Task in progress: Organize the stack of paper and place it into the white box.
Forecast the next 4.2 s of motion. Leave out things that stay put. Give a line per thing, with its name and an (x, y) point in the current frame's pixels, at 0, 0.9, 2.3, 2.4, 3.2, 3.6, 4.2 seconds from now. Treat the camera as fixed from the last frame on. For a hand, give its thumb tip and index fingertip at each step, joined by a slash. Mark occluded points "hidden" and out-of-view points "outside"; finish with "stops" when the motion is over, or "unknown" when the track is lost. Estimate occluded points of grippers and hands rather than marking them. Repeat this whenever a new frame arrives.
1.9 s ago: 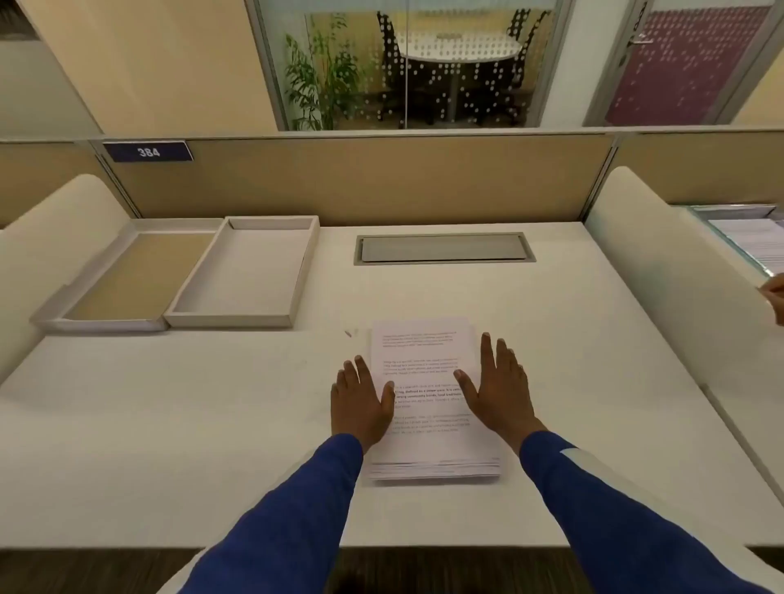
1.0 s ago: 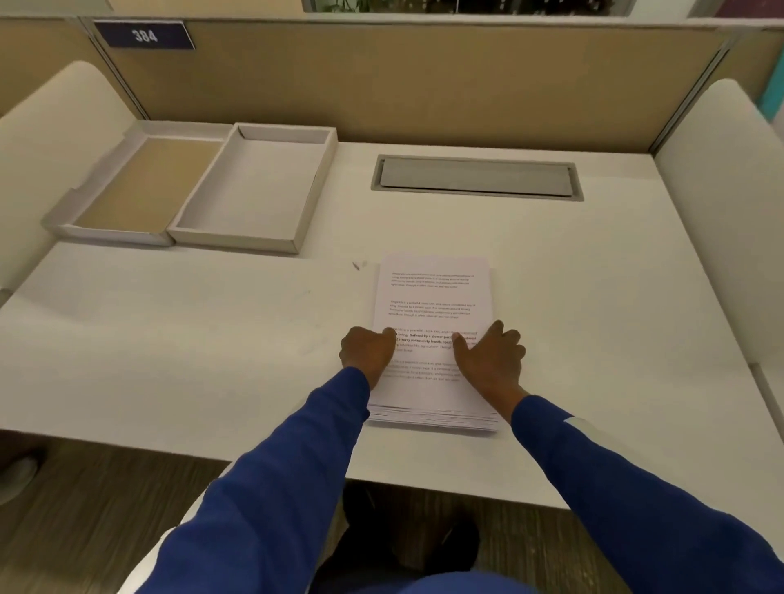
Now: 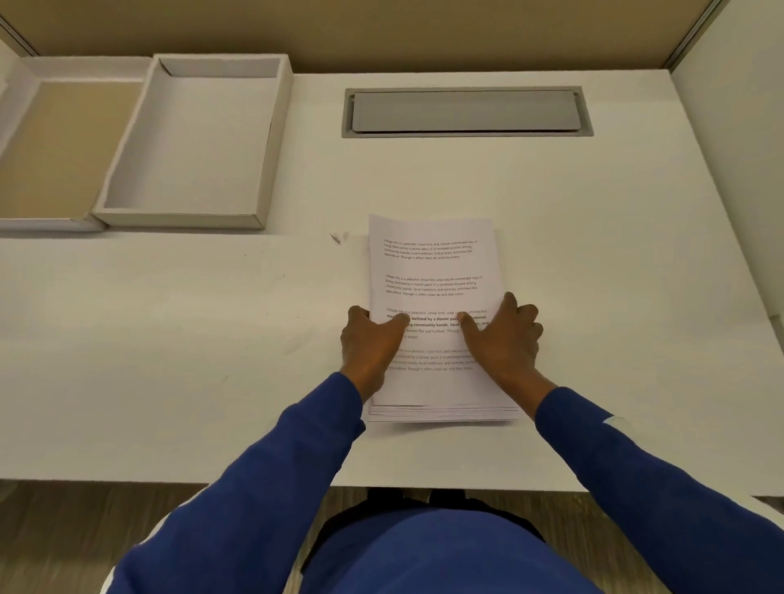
stack of printed paper: (439, 315) (442, 311) (449, 207) (449, 209) (458, 211) (459, 207) (460, 202)
left hand: (405, 313)/(381, 316) (407, 304)/(400, 282) (387, 233)/(376, 190) (381, 227)/(370, 181) (393, 230)/(377, 199) (394, 228)/(377, 190) (394, 165)/(374, 154)
right hand: (461, 313)/(504, 302) (468, 302)/(508, 298) (503, 236)/(515, 190) (506, 228)/(517, 185) (504, 229)/(522, 197) (497, 223)/(517, 192) (528, 196)/(519, 191)

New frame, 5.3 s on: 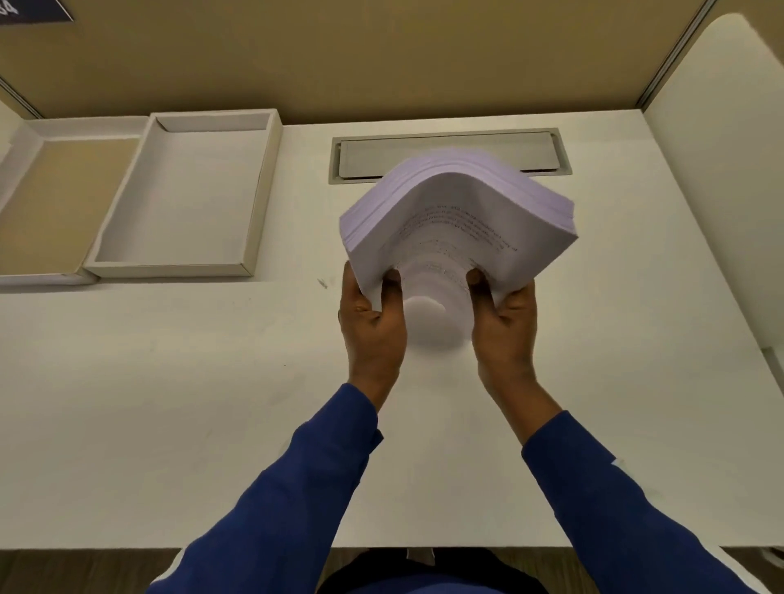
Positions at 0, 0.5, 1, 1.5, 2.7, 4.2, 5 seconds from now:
stack of printed paper: (443, 245) (446, 246) (449, 249) (448, 252) (373, 263) (185, 176) (191, 184)
left hand: (392, 272)/(369, 248) (392, 281)/(378, 251) (392, 281)/(378, 251) (390, 297)/(382, 272) (323, 283)/(321, 266) (150, 187)/(149, 182) (151, 199)/(147, 190)
right hand: (473, 271)/(494, 248) (479, 274)/(501, 248) (481, 275)/(502, 250) (476, 290)/(494, 263) (423, 263)/(422, 248) (212, 172)/(230, 172) (206, 183)/(247, 169)

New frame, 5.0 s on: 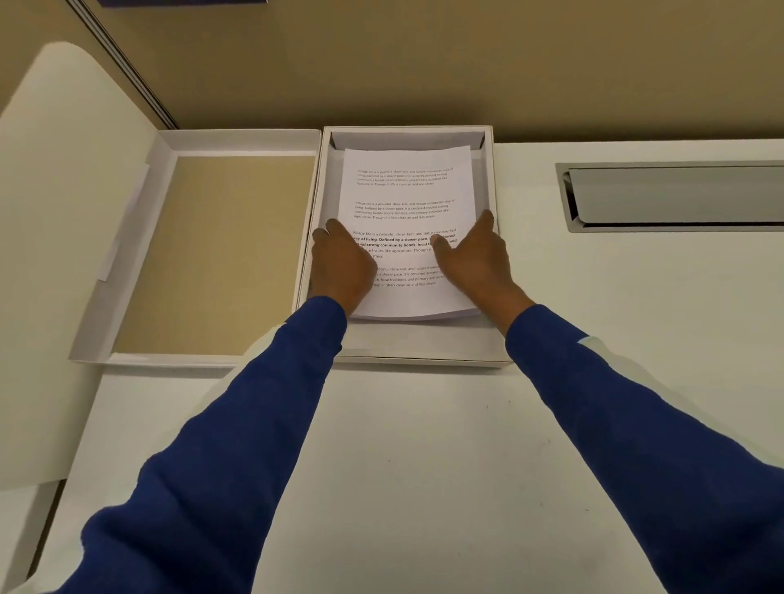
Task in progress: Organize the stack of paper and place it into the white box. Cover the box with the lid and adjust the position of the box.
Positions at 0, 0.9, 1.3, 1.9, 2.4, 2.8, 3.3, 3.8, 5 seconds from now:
green and white box lid: (211, 247) (211, 247) (221, 246) (161, 197) (198, 159) (295, 143) (384, 208) (392, 208) (394, 205)
left hand: (351, 251)/(341, 236) (233, 318)/(159, 310) (196, 352)/(146, 363) (195, 315)/(98, 310) (242, 312)/(155, 282) (292, 318)/(229, 277) (341, 344)/(363, 294) (363, 346)/(394, 310) (290, 253)/(290, 283)
right hand: (436, 235)/(480, 214) (471, 279)/(511, 240) (485, 283)/(507, 243) (497, 287)/(509, 245) (496, 286)/(509, 245) (494, 288)/(506, 246) (480, 282)/(484, 252) (486, 240)/(488, 239) (489, 253)/(511, 226)

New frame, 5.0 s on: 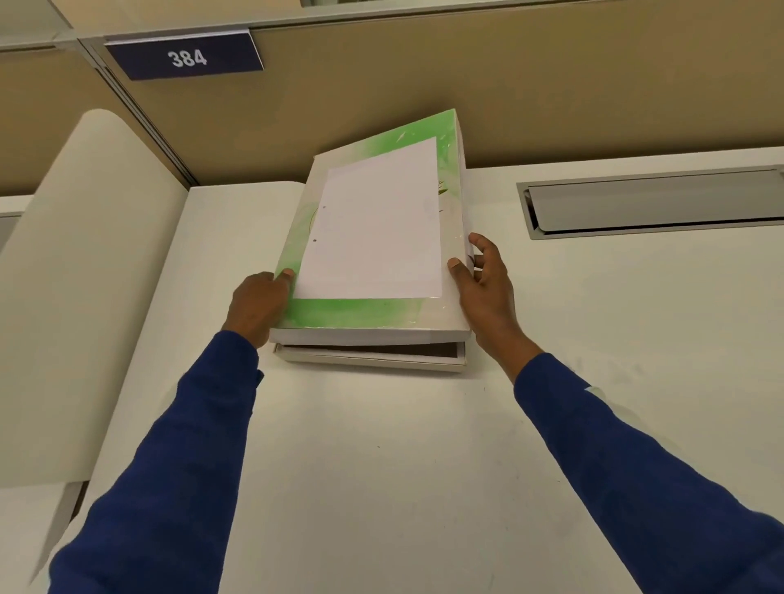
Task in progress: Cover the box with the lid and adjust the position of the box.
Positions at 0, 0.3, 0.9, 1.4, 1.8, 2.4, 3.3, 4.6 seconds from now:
white box base: (374, 354) (374, 354) (374, 354) (370, 285) (373, 284) hidden hidden hidden
green and white box lid: (377, 225) (381, 221) (375, 238) (373, 252) (376, 256) (379, 256) (376, 246) (377, 246)
left hand: (286, 268)/(287, 295) (283, 253)/(287, 277) (279, 256)/(272, 279) (285, 289)/(278, 311) (291, 308)/(284, 331) (332, 286)/(299, 255) (337, 216)/(302, 189) (336, 312)/(292, 294)
right hand: (453, 257)/(471, 234) (461, 259)/(475, 238) (454, 267)/(467, 256) (446, 291)/(462, 279) (450, 301)/(466, 290) (422, 263)/(447, 226) (415, 193)/(440, 166) (492, 310)/(517, 296)

